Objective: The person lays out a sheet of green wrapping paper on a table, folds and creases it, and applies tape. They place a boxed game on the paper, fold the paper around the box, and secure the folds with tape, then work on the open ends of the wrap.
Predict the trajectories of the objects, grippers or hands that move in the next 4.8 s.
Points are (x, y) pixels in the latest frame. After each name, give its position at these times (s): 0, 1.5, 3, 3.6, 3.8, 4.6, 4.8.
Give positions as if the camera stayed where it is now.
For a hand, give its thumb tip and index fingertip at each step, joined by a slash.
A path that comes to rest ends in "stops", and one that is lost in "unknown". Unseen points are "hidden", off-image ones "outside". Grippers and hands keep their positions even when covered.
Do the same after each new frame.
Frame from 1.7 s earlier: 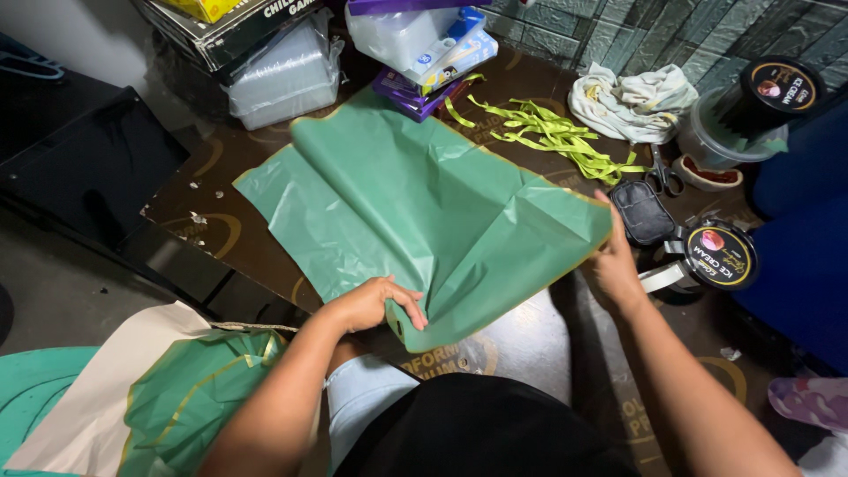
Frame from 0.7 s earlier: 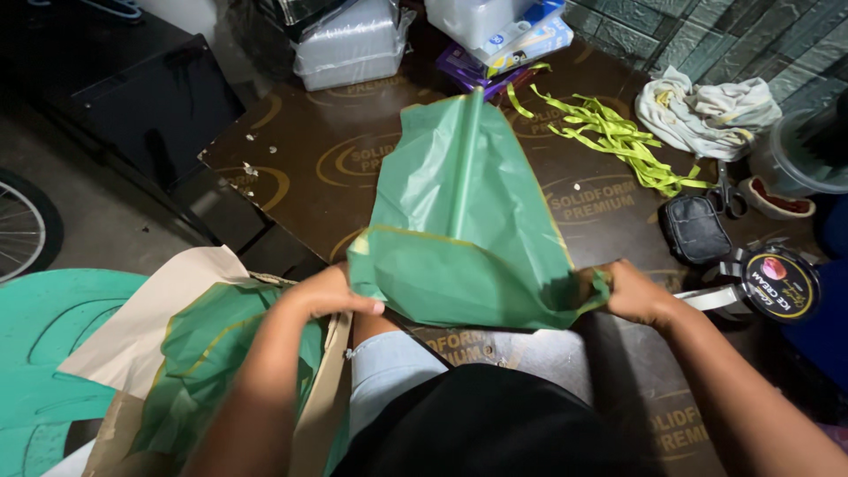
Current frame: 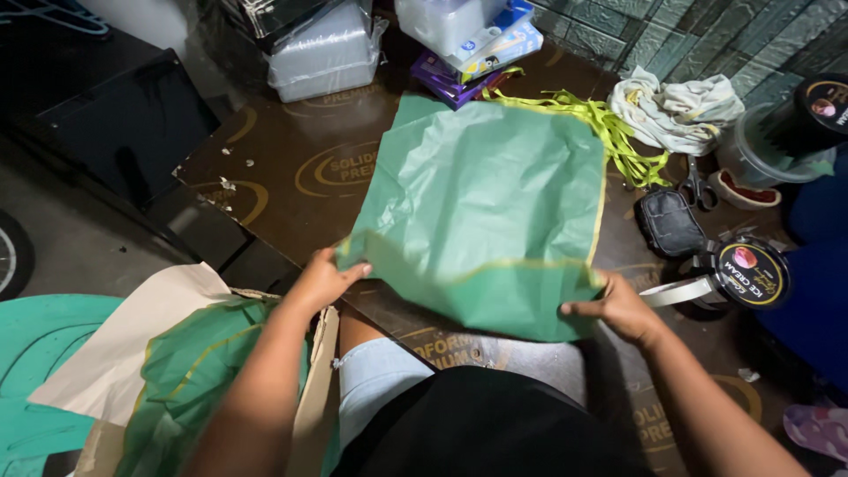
left hand: (368, 266)/(343, 252) (355, 237)/(341, 241) (375, 255)/(341, 223) (350, 250)/(347, 246) (348, 245)/(346, 240) (359, 256)/(346, 234) (355, 252)/(345, 239)
right hand: (569, 308)/(562, 290) (570, 274)/(585, 267) (558, 269)/(604, 238) (577, 310)/(577, 291) (578, 294)/(575, 278) (581, 266)/(595, 264) (579, 265)/(593, 263)

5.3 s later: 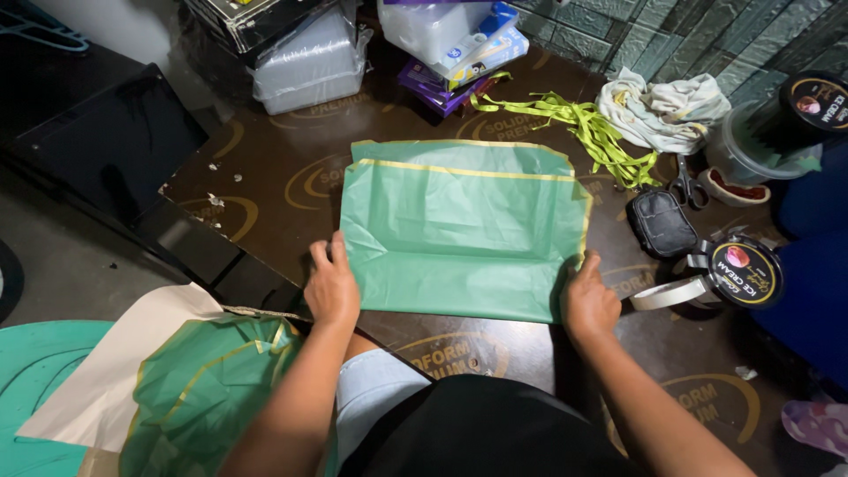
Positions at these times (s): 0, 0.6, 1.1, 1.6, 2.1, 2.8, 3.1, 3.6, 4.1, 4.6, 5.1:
green wrapping paper sheet with gold border: (462, 231) (457, 231) (456, 230) (454, 241) (458, 229) (460, 215) (458, 223) (453, 222) (456, 221) (454, 225) (449, 219)
left hand: (344, 259)/(340, 234) (442, 287)/(438, 251) (385, 273)/(363, 242) (349, 283)/(330, 279) (342, 270)/(326, 260) (343, 254)/(330, 253) (346, 253)/(335, 257) (398, 261)/(396, 231) (425, 274)/(415, 238) (350, 269)/(318, 252) (330, 252)/(323, 257)
right hand: (573, 269)/(588, 256) (491, 284)/(494, 252) (542, 276)/(566, 239) (564, 287)/(575, 272) (575, 269)/(587, 268) (574, 256)/(591, 252) (573, 255)/(589, 251) (567, 258)/(572, 254) (449, 312)/(445, 270) (563, 266)/(597, 253) (566, 283)/(566, 272)

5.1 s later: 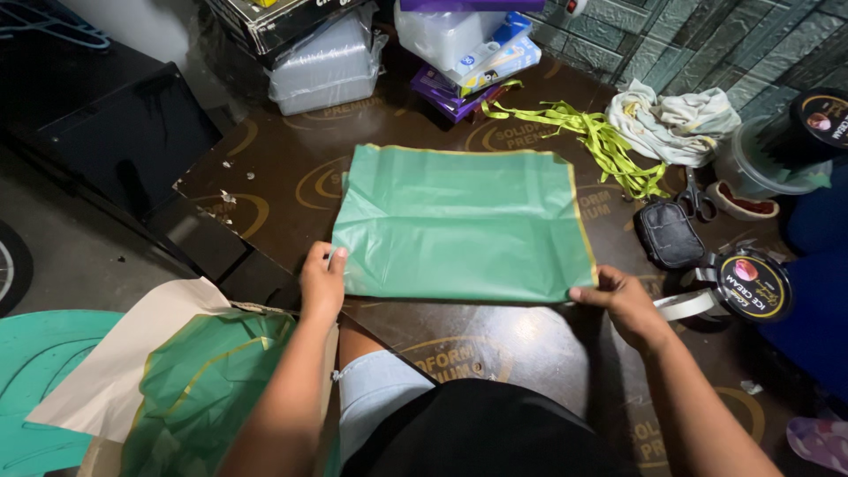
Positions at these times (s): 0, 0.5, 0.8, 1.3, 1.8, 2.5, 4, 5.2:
green wrapping paper sheet with gold border: (462, 225) (467, 220) (469, 216) (477, 208) (473, 213) (472, 208) (518, 264) (495, 261)
left hand: (343, 252)/(336, 257) (363, 272)/(360, 256) (359, 252)/(343, 241) (368, 261)/(357, 231) (438, 276)/(432, 243) (406, 264)/(397, 236) (415, 303)/(473, 286) (317, 189)/(345, 197)
right hand: (577, 294)/(577, 283) (584, 263)/(579, 268) (577, 260)/(584, 268) (584, 262)/(598, 261) (565, 270)/(565, 239) (569, 264)/(612, 244) (564, 234)/(534, 237) (558, 265)/(542, 265)

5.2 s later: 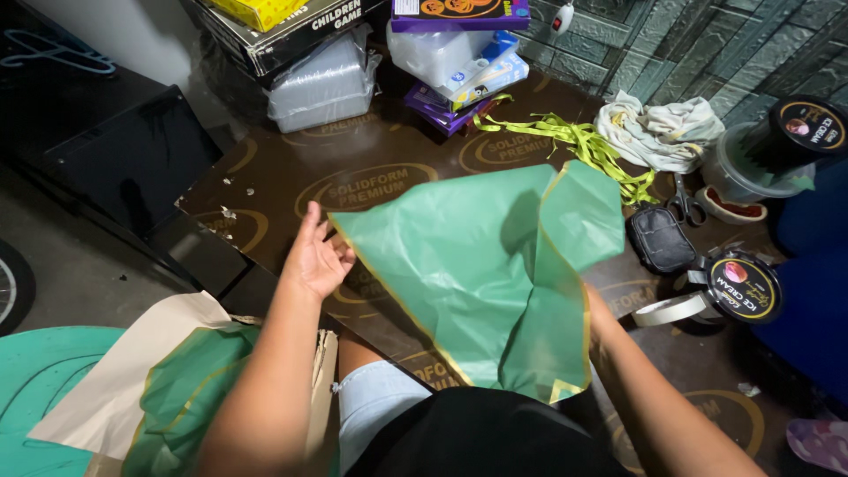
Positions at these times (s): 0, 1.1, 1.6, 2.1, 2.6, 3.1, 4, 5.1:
green wrapping paper sheet with gold border: (490, 272) (472, 235) (461, 232) (470, 215) (473, 258) (469, 252) (465, 250) (333, 157)
left hand: (313, 204)/(341, 212) (414, 286)/(406, 238) (433, 294)/(416, 258) (418, 273)/(403, 249) (393, 279)/(387, 257) (420, 282)/(415, 246) (416, 261)/(407, 238) (211, 21)/(173, 2)
right hand: (552, 274)/(536, 274) (549, 281)/(591, 253) (526, 305)/(515, 263) (485, 304)/(501, 269) (533, 294)/(552, 258) (536, 291)/(544, 258) (514, 272)/(521, 250) (309, 7)/outside

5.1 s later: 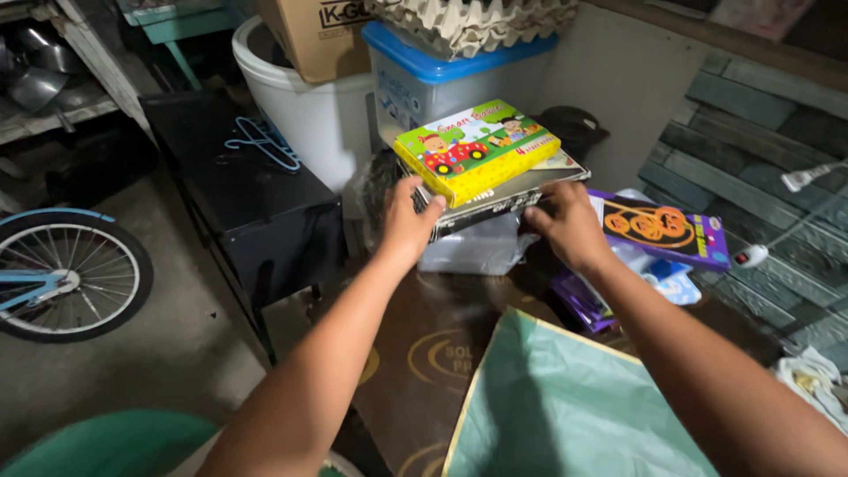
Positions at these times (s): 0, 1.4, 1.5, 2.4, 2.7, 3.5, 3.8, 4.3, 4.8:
green wrapping paper sheet with gold border: (583, 417) (583, 417) (583, 417) (583, 417) outside outside outside outside outside
yellow-green Smart Babies game box: (477, 150) (482, 191) (509, 230) (629, 462) outside outside outside outside outside
left hand: (440, 200)/(417, 180) (439, 182)/(398, 162) (462, 220)/(423, 195) (574, 424)/(557, 380) (563, 436)/(553, 415) (496, 435)/(491, 433) (509, 463)/(504, 452) (479, 445)/(470, 454) (505, 459)/(503, 404)
right hand: (528, 212)/(544, 190) (554, 181)/(571, 209) (585, 242)/(599, 264) outside outside outside outside outside outside

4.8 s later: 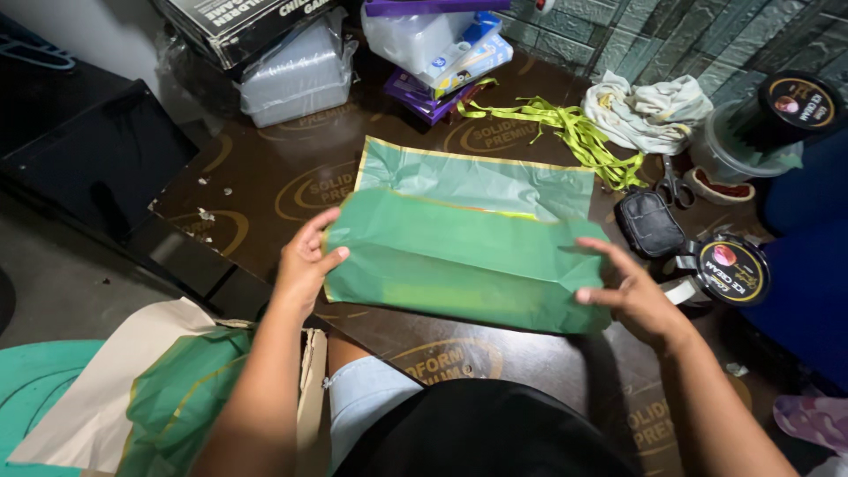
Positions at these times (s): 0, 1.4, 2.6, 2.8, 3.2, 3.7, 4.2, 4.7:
green wrapping paper sheet with gold border: (466, 245) (465, 244) (470, 221) (471, 219) (475, 251) (468, 281) stops
yellow-green Smart Babies game box: (464, 252) (464, 252) (464, 252) (464, 252) (484, 221) (463, 276) stops
left hand: (347, 254)/(335, 211) (335, 233)/(334, 236) (435, 204)/(431, 163) (449, 205)/(448, 165) (446, 231)/(444, 209) (444, 252)/(451, 233) (442, 246)/(447, 238) (459, 254)/(459, 246)
right hand: (577, 298)/(576, 242) (593, 253)/(589, 247) (579, 247)/(597, 246) (581, 228)/(610, 209) (502, 255)/(520, 201) (516, 280)/(517, 251) (527, 280)/(537, 265) (522, 272)/(533, 266)

